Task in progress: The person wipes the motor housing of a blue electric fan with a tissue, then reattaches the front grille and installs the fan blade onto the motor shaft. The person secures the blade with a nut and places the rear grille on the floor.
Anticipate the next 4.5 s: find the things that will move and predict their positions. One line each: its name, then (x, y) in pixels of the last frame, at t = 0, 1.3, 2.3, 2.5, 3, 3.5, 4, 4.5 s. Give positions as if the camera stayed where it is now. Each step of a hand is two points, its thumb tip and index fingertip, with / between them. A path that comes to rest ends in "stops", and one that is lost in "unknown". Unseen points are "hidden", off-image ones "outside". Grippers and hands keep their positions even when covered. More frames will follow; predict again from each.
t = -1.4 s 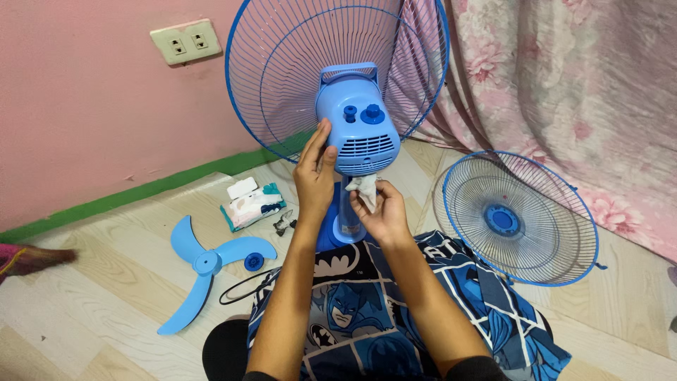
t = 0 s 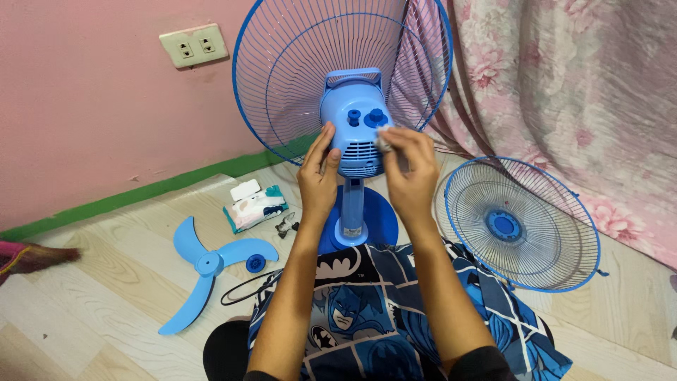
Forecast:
white tissue: (383, 142) (351, 144) (362, 145) (364, 150) (340, 146) (335, 149) (338, 134) (334, 142)
left hand: (339, 149)/(332, 128) (340, 151)/(332, 129) (358, 153)/(351, 138) (355, 151)/(349, 139) (327, 143)/(323, 136) (327, 145)/(327, 132) (329, 131)/(331, 118) (330, 145)/(326, 131)
right hand: (387, 149)/(384, 135) (360, 148)/(354, 138) (367, 157)/(370, 121) (379, 144)/(381, 123) (369, 156)/(372, 132) (369, 160)/(384, 130) (366, 164)/(386, 125) (364, 165)/(388, 128)

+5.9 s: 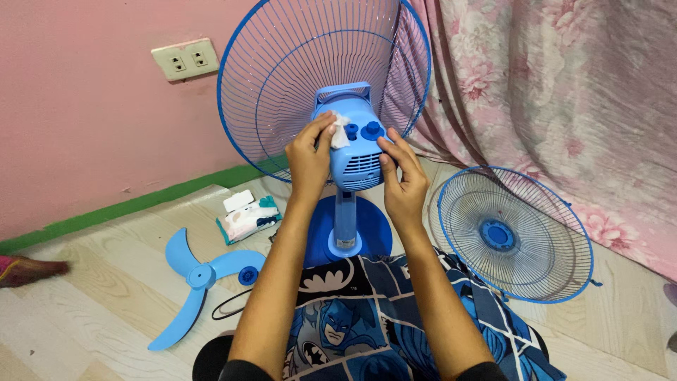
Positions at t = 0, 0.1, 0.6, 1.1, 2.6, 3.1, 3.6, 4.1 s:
white tissue: (340, 131) (338, 127) (328, 138) (333, 123) (329, 129) (320, 145) (337, 171) (333, 157)
left hand: (332, 126)/(333, 115) (330, 122)/(330, 112) (321, 135)/(319, 126) (325, 119)/(324, 112) (323, 127)/(318, 116) (315, 145)/(315, 138) (328, 172)/(325, 156) (324, 155)/(323, 140)

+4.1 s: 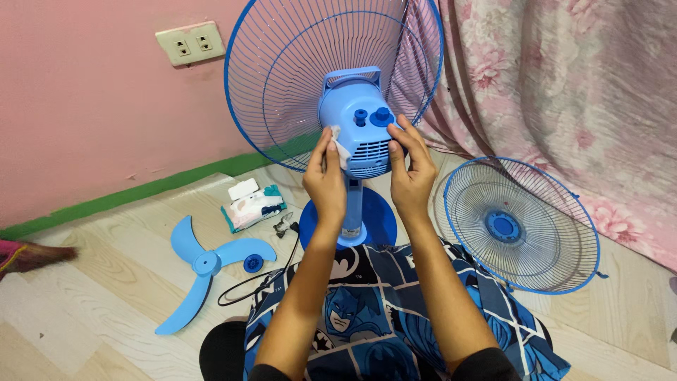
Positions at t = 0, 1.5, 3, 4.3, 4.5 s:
white tissue: (340, 147) (332, 155) (351, 167) (338, 131) (335, 122)
left hand: (331, 145)/(329, 130) (327, 156)/(331, 143) (337, 160)/(333, 144) (332, 126)/(328, 114) (329, 117)/(325, 107)

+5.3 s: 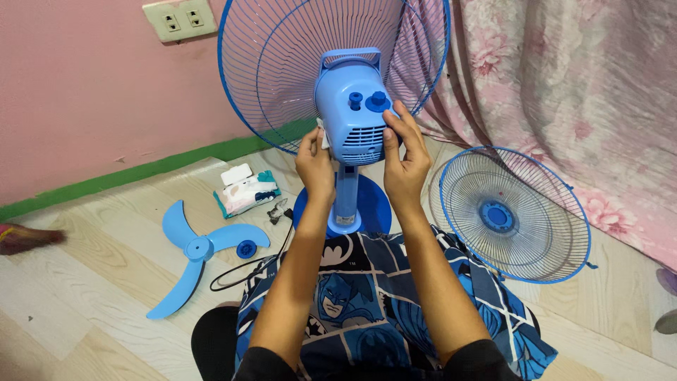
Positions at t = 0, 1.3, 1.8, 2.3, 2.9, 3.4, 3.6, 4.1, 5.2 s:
white tissue: (323, 134) (322, 134) hidden hidden (345, 172) (347, 174) (345, 171) (345, 172) (330, 158)
left hand: (321, 132)/(327, 128) (326, 139)/(325, 134) (325, 135)/(327, 130) (329, 148)/(332, 140) (336, 163)/(338, 155) (336, 169)/(340, 165) (335, 164)/(334, 157) (336, 168)/(336, 158) (319, 156)/(318, 142)

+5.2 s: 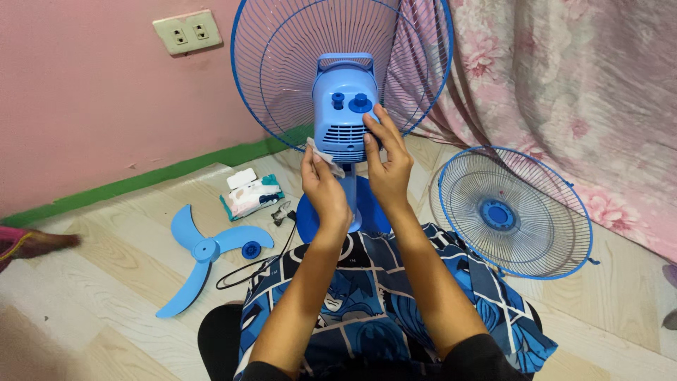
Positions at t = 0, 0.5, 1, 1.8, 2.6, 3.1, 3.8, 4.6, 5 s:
white tissue: (326, 158) (329, 150) (345, 144) (333, 150) (347, 144) (361, 140) (339, 147) (343, 143) (333, 150)
left hand: (315, 156)/(314, 143) (315, 140)/(313, 124) (337, 134)/(337, 116) (325, 145)/(317, 126) (341, 138)/(343, 119) (347, 145)/(354, 127) (326, 143)/(332, 124) (332, 135)/(332, 116) (322, 140)/(316, 122)

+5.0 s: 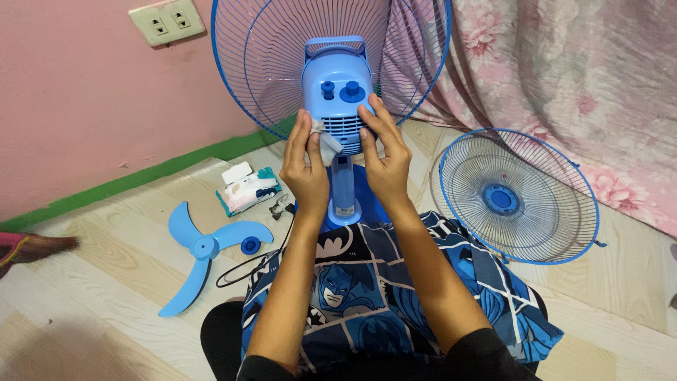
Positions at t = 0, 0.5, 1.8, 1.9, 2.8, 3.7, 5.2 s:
white tissue: (327, 143) (325, 160) (345, 167) (346, 167) (341, 161) (352, 170) (357, 176)
left hand: (315, 133)/(308, 114) (314, 152)/(305, 143) (343, 166)/(336, 168) (344, 166)/(339, 167) (333, 164)/(330, 157) (341, 161)/(330, 150) (340, 156)/(333, 148)
right hand: (362, 130)/(361, 107) (359, 133)/(362, 107) (347, 178)/(353, 164) (349, 179)/(354, 163) (347, 161)/(354, 151) (356, 160)/(356, 154) (356, 179)/(355, 172)

